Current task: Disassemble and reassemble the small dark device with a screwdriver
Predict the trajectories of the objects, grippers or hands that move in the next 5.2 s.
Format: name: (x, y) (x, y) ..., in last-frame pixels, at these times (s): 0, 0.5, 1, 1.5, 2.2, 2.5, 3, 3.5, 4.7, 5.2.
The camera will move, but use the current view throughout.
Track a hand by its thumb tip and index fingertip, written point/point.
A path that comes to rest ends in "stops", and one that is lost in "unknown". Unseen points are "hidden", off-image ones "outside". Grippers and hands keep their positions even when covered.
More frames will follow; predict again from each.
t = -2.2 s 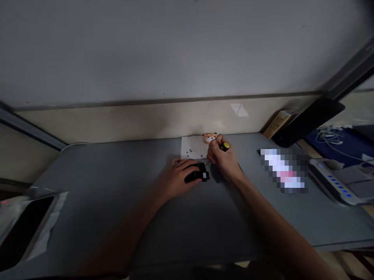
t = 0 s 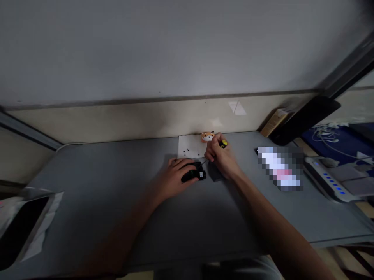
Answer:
black and yellow screwdriver: (217, 149) (216, 150) (216, 150) (216, 150) (209, 150) (211, 149) (218, 140) (213, 141) (209, 144) (204, 147)
left hand: (196, 176)/(197, 171) (196, 177)/(197, 171) (197, 177)/(197, 171) (197, 176)/(197, 171) (199, 178)/(198, 172) (199, 178)/(198, 171) (199, 177)/(199, 172) (187, 161)/(189, 157) (186, 161)/(185, 162) (178, 157)/(183, 156)
right hand: (215, 134)/(215, 144) (214, 136)/(214, 146) (216, 133)/(213, 144) (217, 134)/(210, 142) (217, 135)/(206, 139) (213, 138)/(209, 145) (221, 131)/(220, 135) (220, 131)/(215, 136) (216, 133)/(211, 137) (208, 138)/(205, 140)

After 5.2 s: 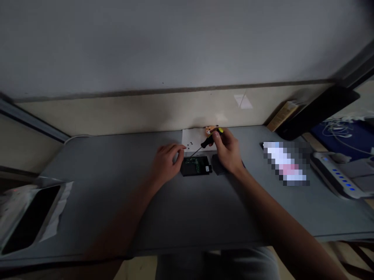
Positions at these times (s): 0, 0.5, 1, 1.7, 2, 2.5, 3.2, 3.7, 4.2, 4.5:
black and yellow screwdriver: (209, 141) (206, 143) (205, 143) (197, 143) (199, 142) (199, 144) (202, 146) (206, 146) (206, 146) (217, 137)
left hand: (182, 151)/(187, 150) (186, 156)/(189, 160) (187, 155)/(188, 160) (188, 155)/(188, 160) (188, 155)/(189, 160) (187, 155)/(188, 160) (187, 155)/(188, 161) (187, 156)/(189, 160) (188, 157)/(189, 160) (188, 160)/(190, 159)
right hand: (213, 132)/(209, 134) (210, 134)/(208, 137) (208, 135)/(207, 138) (191, 129)/(193, 130) (210, 122)/(197, 127) (211, 124)/(198, 133) (199, 131)/(205, 138) (204, 129)/(206, 137) (199, 131)/(206, 137) (208, 135)/(204, 135)

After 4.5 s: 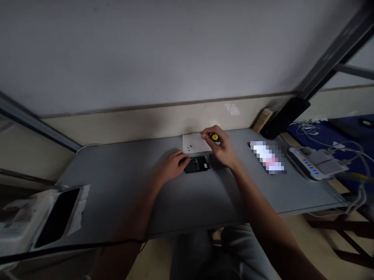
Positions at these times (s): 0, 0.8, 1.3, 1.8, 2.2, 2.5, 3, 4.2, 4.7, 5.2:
black and yellow screwdriver: (212, 138) (222, 161) (230, 135) (211, 144) (214, 143) (217, 146) (215, 149) (213, 145) (219, 143) (220, 143)
small dark device body with circuit board: (196, 164) (201, 164) (202, 164) (202, 162) stops
dark gray device cover: (221, 160) (214, 164) (204, 163) (203, 161) (202, 155) stops
left hand: (190, 159)/(191, 158) (195, 175)/(197, 154) (197, 175)/(199, 159) (196, 165)/(197, 160) (191, 156)/(191, 165) (187, 154)/(192, 153) (192, 160)/(193, 159) (193, 159)/(194, 160) (191, 159)/(194, 156) (192, 163)/(194, 160)
right hand: (205, 136)/(202, 137) (222, 173)/(211, 160) (243, 121)/(225, 131) (213, 135)/(211, 143) (216, 132)/(213, 142) (219, 135)/(217, 144) (216, 137)/(214, 146) (217, 134)/(212, 143) (225, 132)/(219, 141) (227, 131)/(222, 141)

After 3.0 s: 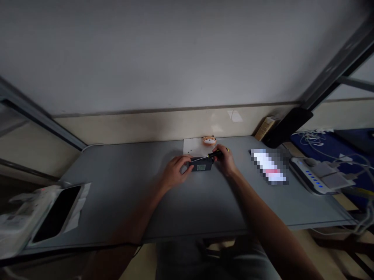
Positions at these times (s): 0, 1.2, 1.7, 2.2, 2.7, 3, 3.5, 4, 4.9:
black and yellow screwdriver: (214, 155) (212, 151) (218, 149) (220, 150) (226, 158) (228, 159) (229, 158) (230, 158) (239, 164)
small dark device body with circuit board: (200, 164) (201, 166) (200, 164) (200, 166) (204, 172) (205, 173) (205, 173) (206, 172) (204, 170)
dark gray device cover: (200, 159) (200, 163) (200, 162) (200, 165) (205, 172) (205, 172) (205, 172) (207, 172) (204, 167)
left hand: (191, 165)/(192, 164) (192, 164)/(193, 165) (190, 164)/(193, 160) (191, 168)/(193, 165) (192, 172)/(194, 169) (192, 176)/(196, 170) (193, 176)/(196, 170) (201, 172)/(205, 168) (202, 170)/(206, 168)
right hand: (216, 143)/(214, 152) (217, 141)/(212, 148) (225, 139)/(219, 147) (227, 138)/(222, 148) (236, 146)/(227, 156) (237, 147)/(229, 157) (239, 147)/(231, 157) (240, 147)/(231, 157) (245, 154)/(244, 162)

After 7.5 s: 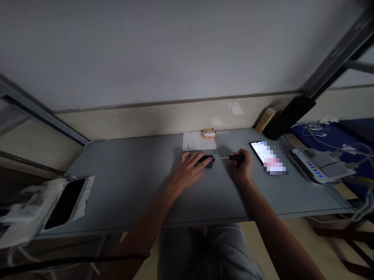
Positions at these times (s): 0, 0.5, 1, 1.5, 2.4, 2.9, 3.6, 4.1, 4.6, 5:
black and yellow screwdriver: (234, 157) (236, 155) (211, 145) (206, 145) (220, 143) (221, 138) (213, 144) (215, 144) (219, 141) (212, 141)
left hand: (201, 164)/(210, 160) (202, 164)/(211, 160) (198, 164)/(209, 160) (190, 164)/(195, 160) (194, 165)/(195, 151) (194, 156)/(193, 163) (186, 155)/(191, 156) (187, 155)/(192, 155) (183, 158)/(193, 155) (185, 154)/(192, 155)
right hand: (239, 148)/(240, 152) (243, 146)/(243, 153) (216, 134)/(212, 144) (210, 135)/(206, 143) (228, 129)/(223, 139) (228, 125)/(222, 137) (216, 130)/(213, 142) (218, 130)/(214, 141) (223, 128)/(219, 139) (216, 131)/(212, 140)

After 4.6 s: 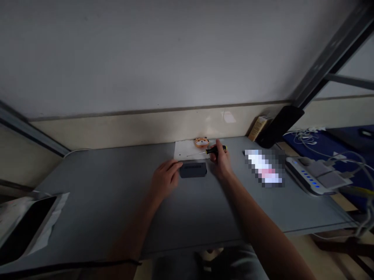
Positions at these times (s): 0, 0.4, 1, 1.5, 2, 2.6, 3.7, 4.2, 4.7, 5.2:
black and yellow screwdriver: (212, 150) (204, 150) (199, 153) (198, 154) (211, 150) (220, 154) (223, 152) (225, 149) (222, 156) (218, 168)
left hand: (174, 169)/(184, 166) (175, 165)/(183, 165) (175, 167)/(184, 166) (180, 171)/(187, 165) (186, 170)/(191, 166) (190, 170)/(195, 163) (190, 173)/(199, 164) (182, 169)/(183, 161) (187, 169)/(188, 160) (187, 168)/(189, 159)
right hand: (215, 137)/(212, 148) (208, 140)/(204, 149) (200, 146)/(197, 153) (199, 145)/(197, 152) (217, 138)/(211, 148) (224, 143)/(222, 149) (226, 141)/(224, 149) (230, 140)/(228, 147) (225, 145)/(222, 155) (210, 162)/(215, 174)

